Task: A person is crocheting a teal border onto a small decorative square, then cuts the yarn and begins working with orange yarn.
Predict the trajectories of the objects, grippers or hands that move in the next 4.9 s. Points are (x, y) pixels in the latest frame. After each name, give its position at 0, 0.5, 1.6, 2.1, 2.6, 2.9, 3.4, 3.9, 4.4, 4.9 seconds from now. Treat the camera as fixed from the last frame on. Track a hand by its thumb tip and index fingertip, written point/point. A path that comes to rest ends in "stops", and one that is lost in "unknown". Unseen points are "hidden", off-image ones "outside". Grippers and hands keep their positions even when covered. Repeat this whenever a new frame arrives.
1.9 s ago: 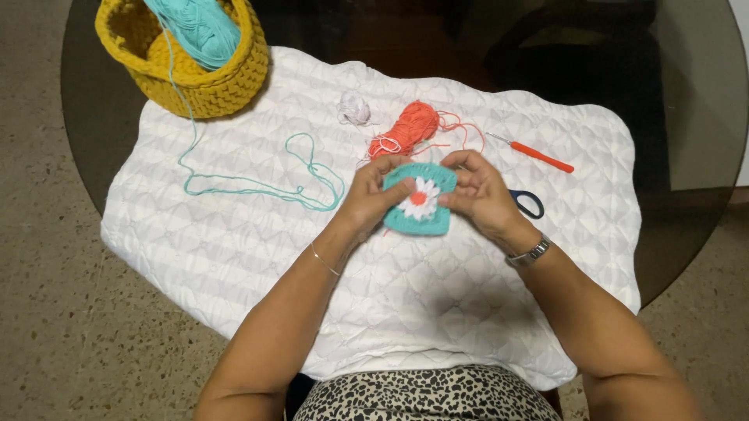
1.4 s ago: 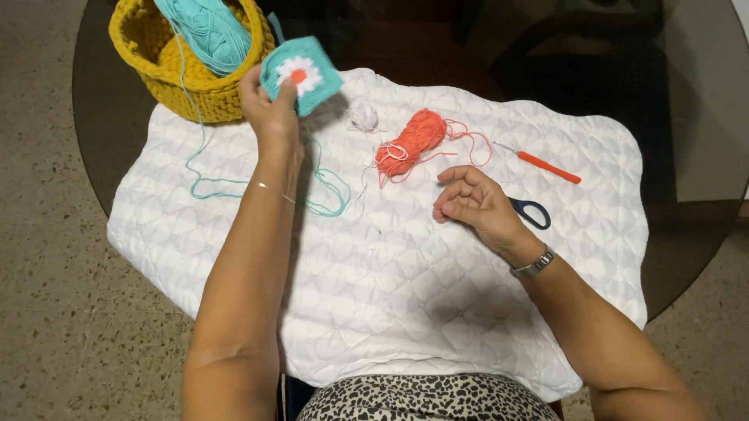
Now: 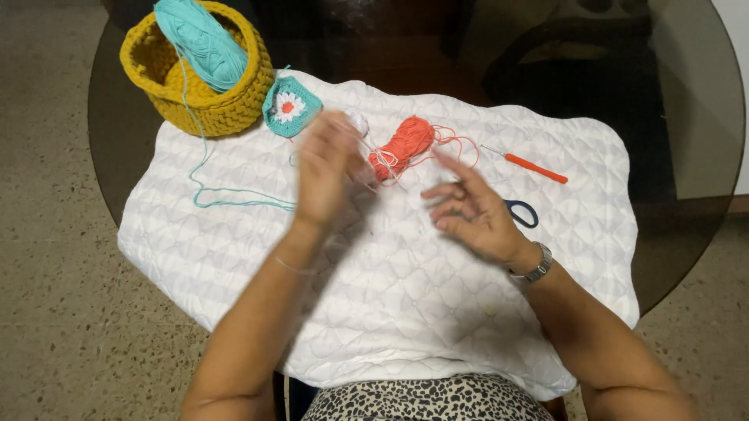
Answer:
orange yarn skein: (401, 147) (401, 147) (422, 183) (458, 182) (463, 171) (497, 144) (457, 241) (444, 225) (464, 176) (486, 172)
left hand: (349, 126)/(351, 132) (361, 152)/(392, 106) (433, 206)/(434, 170) (324, 138)/(324, 144) (410, 191)/(385, 146) (364, 165)/(373, 172) (417, 210)/(426, 217) (432, 251)/(435, 188) (265, 141)/(265, 152) (370, 156)/(372, 158)
right hand: (433, 223)/(440, 153) (452, 187)/(447, 174) (414, 201)/(418, 153) (451, 203)/(458, 164) (460, 212)/(472, 147) (501, 149)/(514, 127) (475, 267)/(453, 230) (456, 242)/(446, 197) (464, 180)/(470, 159) (485, 175)/(491, 152)

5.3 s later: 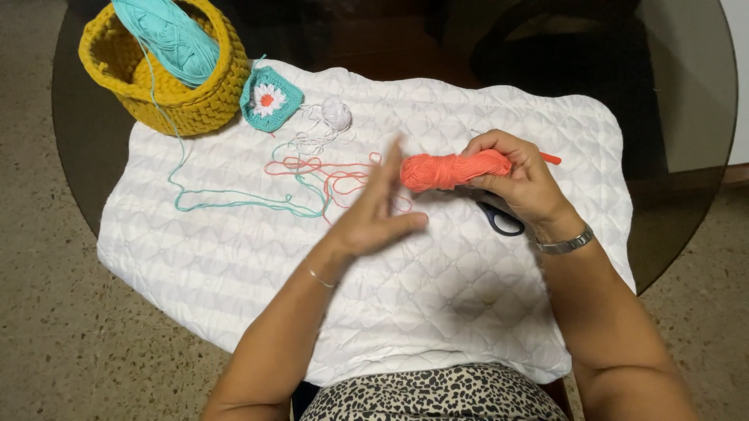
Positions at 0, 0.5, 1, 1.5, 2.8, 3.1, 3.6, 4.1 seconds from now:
orange yarn skein: (456, 170) (462, 173) (472, 172) (469, 173) (463, 178) (456, 190) (457, 190) (472, 176)
left hand: (429, 221)/(400, 137) (382, 174)/(345, 118) (316, 140)/(285, 105) (286, 130)/(272, 119) (301, 134)/(307, 151) (385, 178)/(375, 128) (303, 138)/(266, 107) (268, 138)/(258, 122)
right hand: (457, 181)/(461, 156) (462, 182)/(467, 158) (472, 181)/(478, 157) (468, 183)/(473, 159) (467, 191)/(466, 171) (461, 196)/(462, 177) (464, 195)/(467, 174) (479, 186)/(485, 164)

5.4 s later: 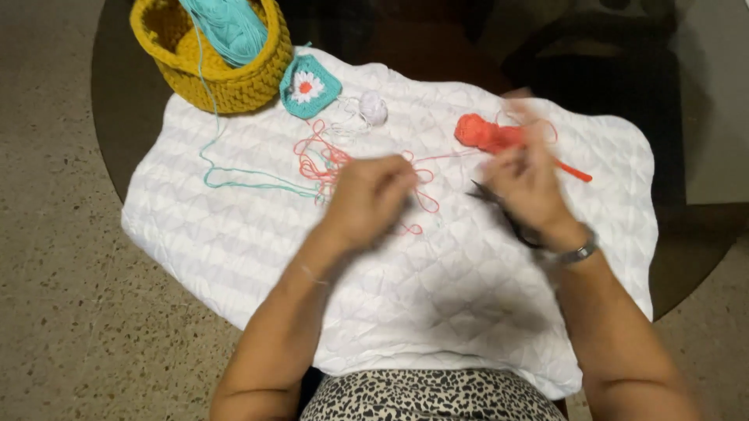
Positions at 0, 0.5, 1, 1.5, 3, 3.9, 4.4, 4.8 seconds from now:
left hand: (417, 178)/(416, 186) (447, 191)/(439, 199) (445, 184)/(439, 193) (435, 184)/(433, 193) (427, 190)/(428, 203) (306, 105)/(313, 113) (437, 181)/(442, 176) (434, 189)/(434, 197)
right hand: (483, 169)/(500, 141) (476, 203)/(484, 130) (432, 225)/(420, 172) (451, 207)/(439, 195) (498, 173)/(495, 168) (518, 143)/(508, 151) (432, 222)/(420, 210) (447, 200)/(452, 142)

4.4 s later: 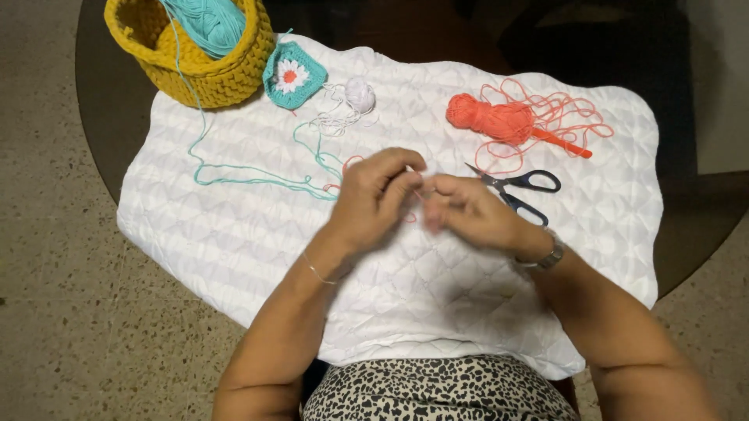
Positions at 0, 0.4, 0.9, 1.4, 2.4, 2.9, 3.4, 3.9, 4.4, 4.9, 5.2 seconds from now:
orange-handled crochet hook: (554, 140) (554, 140) (554, 140) (554, 140) (548, 134) (569, 153) (437, 174) (426, 166) (461, 177) (468, 177) (470, 168)
left hand: (421, 173)/(427, 168) (420, 181)/(421, 189) (429, 186)/(432, 195) (399, 161)/(407, 173) (409, 163)/(417, 174) (417, 166)/(424, 175) (405, 164)/(410, 169) (376, 145)/(384, 148) (434, 161)/(442, 166) (440, 189)/(444, 199) (438, 192)/(445, 202)
right hand: (422, 215)/(410, 203) (436, 191)/(438, 131) (432, 203)/(419, 163) (491, 136)/(489, 132) (578, 158)/(557, 156) (588, 152)/(566, 151) (444, 176)/(438, 168) (471, 180)/(474, 179) (446, 186)/(432, 175) (441, 190)/(435, 184) (453, 180)/(452, 186)

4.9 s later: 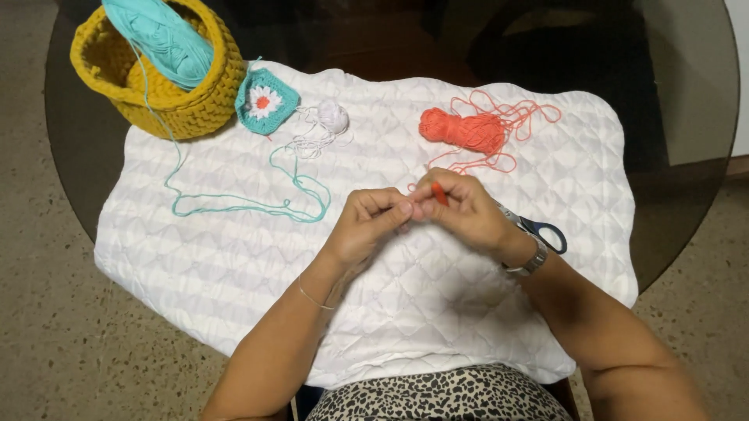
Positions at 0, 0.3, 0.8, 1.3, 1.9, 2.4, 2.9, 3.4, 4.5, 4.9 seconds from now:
orange-handled crochet hook: (439, 193) (433, 188) (471, 160) (507, 137) (473, 191) (427, 236) (459, 194) (430, 224) (435, 220) (494, 214)
left hand: (415, 204)/(420, 213) (414, 207)/(422, 216) (412, 207)/(424, 212) (410, 205)/(420, 209) (393, 198)/(402, 200) (400, 195)/(409, 194) (407, 218)/(413, 220) (405, 217)/(410, 216) (405, 213)/(409, 209) (411, 210)/(416, 217)
right hand: (417, 205)/(411, 200) (428, 194)/(428, 200) (454, 156)/(451, 164) (489, 130)/(485, 138) (433, 188)/(427, 164) (405, 226)/(400, 231) (418, 197)/(415, 199) (439, 212)/(408, 206) (421, 215)/(407, 199) (458, 200)/(415, 202)

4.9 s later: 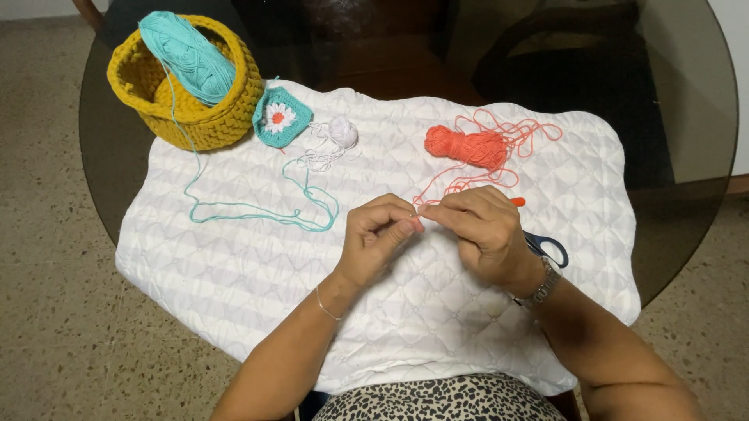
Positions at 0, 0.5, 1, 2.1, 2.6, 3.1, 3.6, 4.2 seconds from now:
orange-handled crochet hook: (480, 209) (485, 191) hidden (444, 218) (484, 211) (464, 214) (447, 216) (453, 224)
left hand: (416, 220)/(422, 226) (425, 233)/(424, 253) (424, 233)/(425, 249) (414, 221)/(411, 232) (402, 225)/(399, 239) (403, 237)/(392, 245) (423, 226)/(440, 213) (424, 226)/(408, 182)
right hand: (461, 211)/(420, 212) (462, 213)/(432, 233) (439, 226)/(428, 233) (433, 219)/(421, 209) (446, 220)/(413, 220) (439, 232)/(409, 229) (449, 202)/(447, 203) (420, 219)/(420, 217)

